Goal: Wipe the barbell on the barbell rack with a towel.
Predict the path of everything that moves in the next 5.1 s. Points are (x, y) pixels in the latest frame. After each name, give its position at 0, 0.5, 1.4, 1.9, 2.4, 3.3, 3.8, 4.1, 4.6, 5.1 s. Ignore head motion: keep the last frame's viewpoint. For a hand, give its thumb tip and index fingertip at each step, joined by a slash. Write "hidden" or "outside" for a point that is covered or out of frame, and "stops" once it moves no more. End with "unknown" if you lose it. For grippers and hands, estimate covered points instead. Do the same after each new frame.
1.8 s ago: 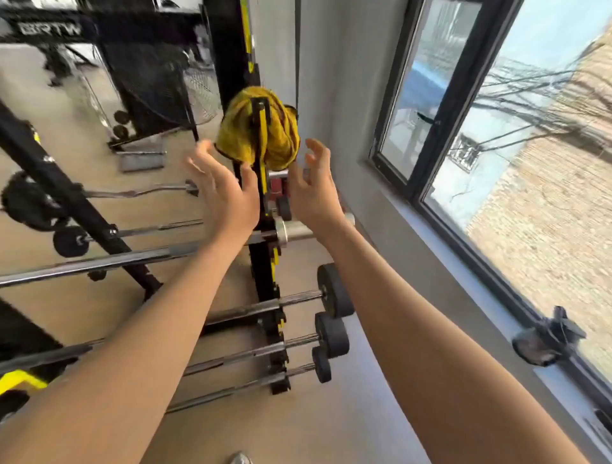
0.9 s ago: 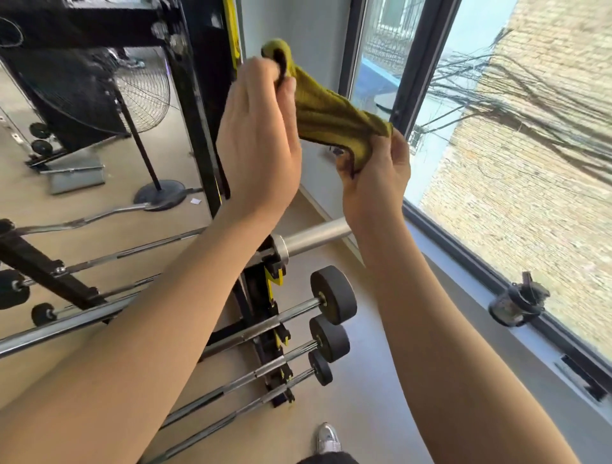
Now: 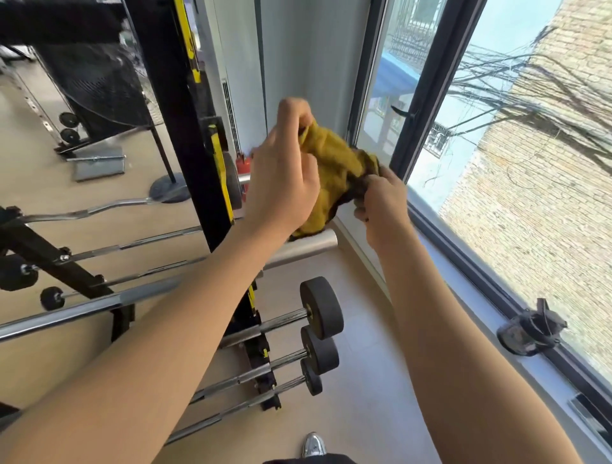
yellow towel: (332, 174) (289, 250) (276, 249) (280, 240) (293, 238) (286, 254) (269, 232) (227, 269) (159, 282) (142, 300)
left hand: (295, 144)/(305, 127) (272, 250)/(264, 248) (248, 245)/(251, 241) (252, 242)/(252, 241) (253, 231)/(256, 244) (252, 235)/(256, 247) (173, 252)/(190, 259) (119, 258)/(145, 263) (76, 268)/(106, 272) (55, 280)/(75, 290)
right hand: (369, 191)/(360, 175) (304, 231)/(307, 224) (261, 280)/(255, 253) (252, 284)/(257, 257) (261, 261)/(268, 252) (281, 263)/(281, 247) (256, 237)/(248, 252) (168, 288)/(214, 260) (131, 297)/(153, 279) (140, 305)/(151, 291)

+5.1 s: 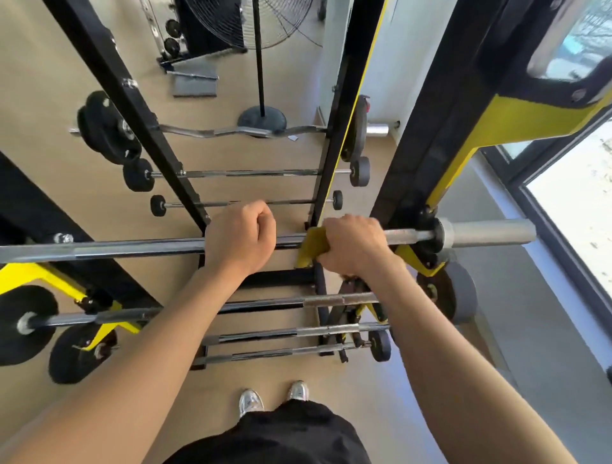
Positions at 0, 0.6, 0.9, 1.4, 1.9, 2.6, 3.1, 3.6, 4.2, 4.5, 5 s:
yellow towel: (318, 245) (307, 251) (230, 267) (137, 247) (233, 240) (184, 242) (291, 240) (80, 273) (92, 262) (35, 258) outside
left hand: (265, 208)/(271, 221) (258, 208)/(265, 223) (222, 201)/(231, 210) (99, 220)/(105, 238) (91, 228)/(96, 256) (92, 217)/(88, 257) (87, 215)/(92, 256) (8, 209)/(45, 208) outside/(2, 246) outside/(6, 241) outside
right hand: (318, 250)/(327, 239) (298, 245)/(311, 232) (232, 258)/(234, 240) (109, 252)/(141, 239) (236, 219)/(245, 245) (189, 221)/(211, 246) (282, 248)/(286, 231) (62, 263)/(56, 236) (71, 264)/(120, 246) (28, 263)/(44, 241) outside

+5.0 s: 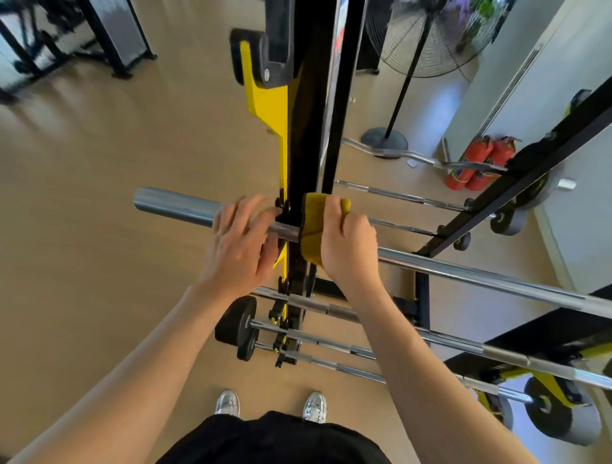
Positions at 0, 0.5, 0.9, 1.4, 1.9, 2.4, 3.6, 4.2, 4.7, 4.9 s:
yellow towel: (318, 225) (236, 203) (168, 231) (170, 232) (197, 222) (223, 223) (298, 234) (338, 245) (292, 238) (290, 238)
left hand: (275, 231)/(274, 213) (122, 187)/(134, 188) (102, 179)/(135, 192) (108, 187)/(128, 201) (150, 203)/(162, 193) (193, 202)/(204, 199) (293, 241)/(249, 189) (296, 237)/(268, 189) (264, 207)/(268, 198) (264, 209)/(267, 200)
right hand: (331, 197)/(325, 229) (189, 233)/(195, 184) (136, 202)/(133, 149) (150, 209)/(161, 181) (196, 224)/(199, 194) (216, 236)/(235, 190) (298, 233)/(310, 229) (329, 260)/(341, 244) (284, 239)/(297, 229) (280, 230)/(300, 231)

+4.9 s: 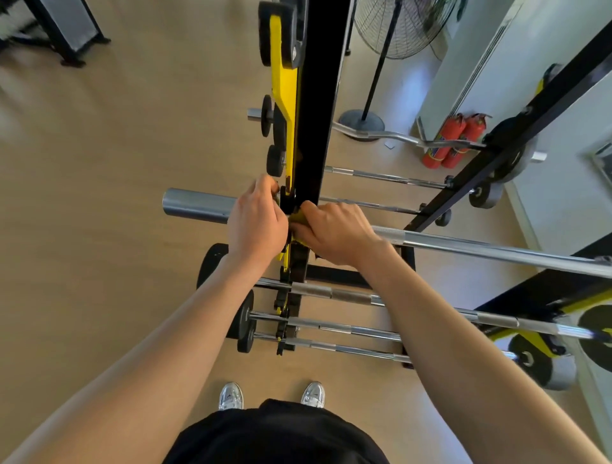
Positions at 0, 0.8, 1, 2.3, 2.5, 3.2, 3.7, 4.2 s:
yellow towel: (299, 226) (308, 214) (347, 225) (367, 235) (370, 237) (409, 241) (456, 249) (501, 257)
left hand: (270, 199)/(273, 189) (273, 202)/(275, 189) (274, 204)/(275, 189) (303, 201)/(315, 203) (327, 207)/(338, 208) (348, 204)/(345, 221) (386, 197)/(386, 204) (490, 241)/(491, 234)
right hand: (290, 219)/(308, 218) (306, 213)/(314, 224) (353, 216)/(357, 232) (315, 243)/(309, 210) (384, 254)/(383, 225) (401, 240)/(410, 239) (363, 238)/(360, 229) (501, 262)/(500, 247)

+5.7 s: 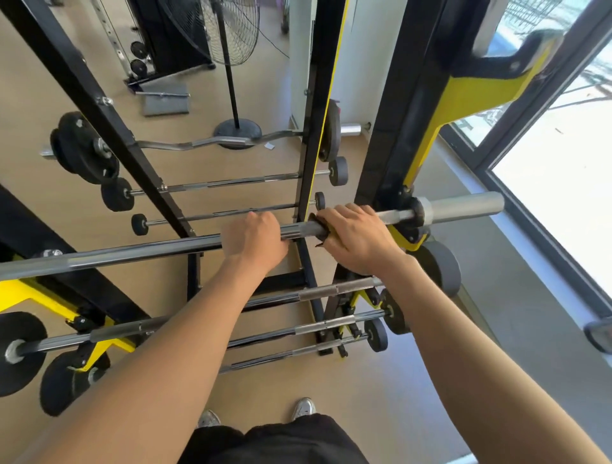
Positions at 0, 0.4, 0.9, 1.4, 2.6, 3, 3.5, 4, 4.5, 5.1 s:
yellow towel: (322, 228) (295, 224) (372, 212) (347, 242) (337, 220) (348, 223) (353, 237) (313, 278) (268, 323) (226, 319)
left hand: (284, 235)/(269, 239) (274, 233)/(266, 236) (271, 236)/(265, 240) (278, 240)/(274, 235) (270, 237)/(268, 243) (268, 240)/(266, 246) (269, 238)/(269, 244) (280, 261)/(273, 266) (288, 299)/(275, 297) (193, 309)/(198, 324)
right hand: (323, 235)/(320, 221) (308, 232)/(303, 221) (354, 224)/(354, 211) (308, 241)/(324, 229) (313, 251)/(303, 217) (330, 256)/(319, 216) (361, 225)/(371, 221) (318, 263)/(317, 266) (285, 306)/(273, 301) (242, 294)/(260, 284)

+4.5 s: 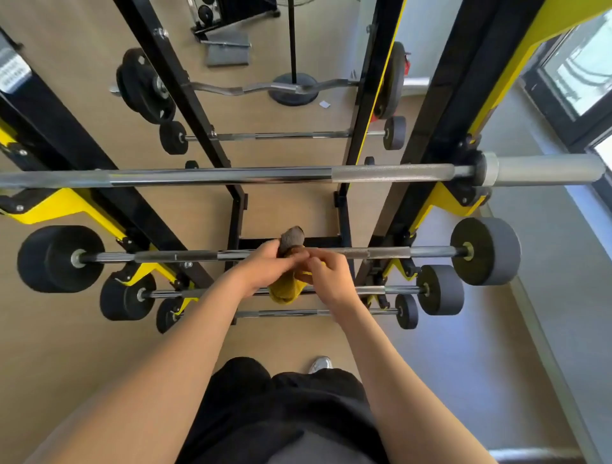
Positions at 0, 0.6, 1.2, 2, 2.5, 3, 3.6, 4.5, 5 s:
yellow towel: (289, 271) (251, 261) (234, 261) (224, 262) (320, 255) (299, 258) (382, 254) (427, 249) (434, 256)
left hand: (312, 249)/(300, 248) (221, 246)/(224, 261) (189, 252)/(197, 247) (190, 254)/(192, 247) (228, 259)/(230, 246) (260, 250)/(266, 238) (346, 269)/(363, 245) (352, 277)/(364, 247) (349, 271)/(366, 244)
right hand: (308, 257)/(297, 250) (268, 239)/(287, 232) (238, 268)/(238, 247) (229, 270)/(232, 248) (319, 261)/(324, 252) (300, 261)/(301, 251) (408, 271)/(394, 255) (422, 259)/(416, 255) (441, 259)/(441, 253)

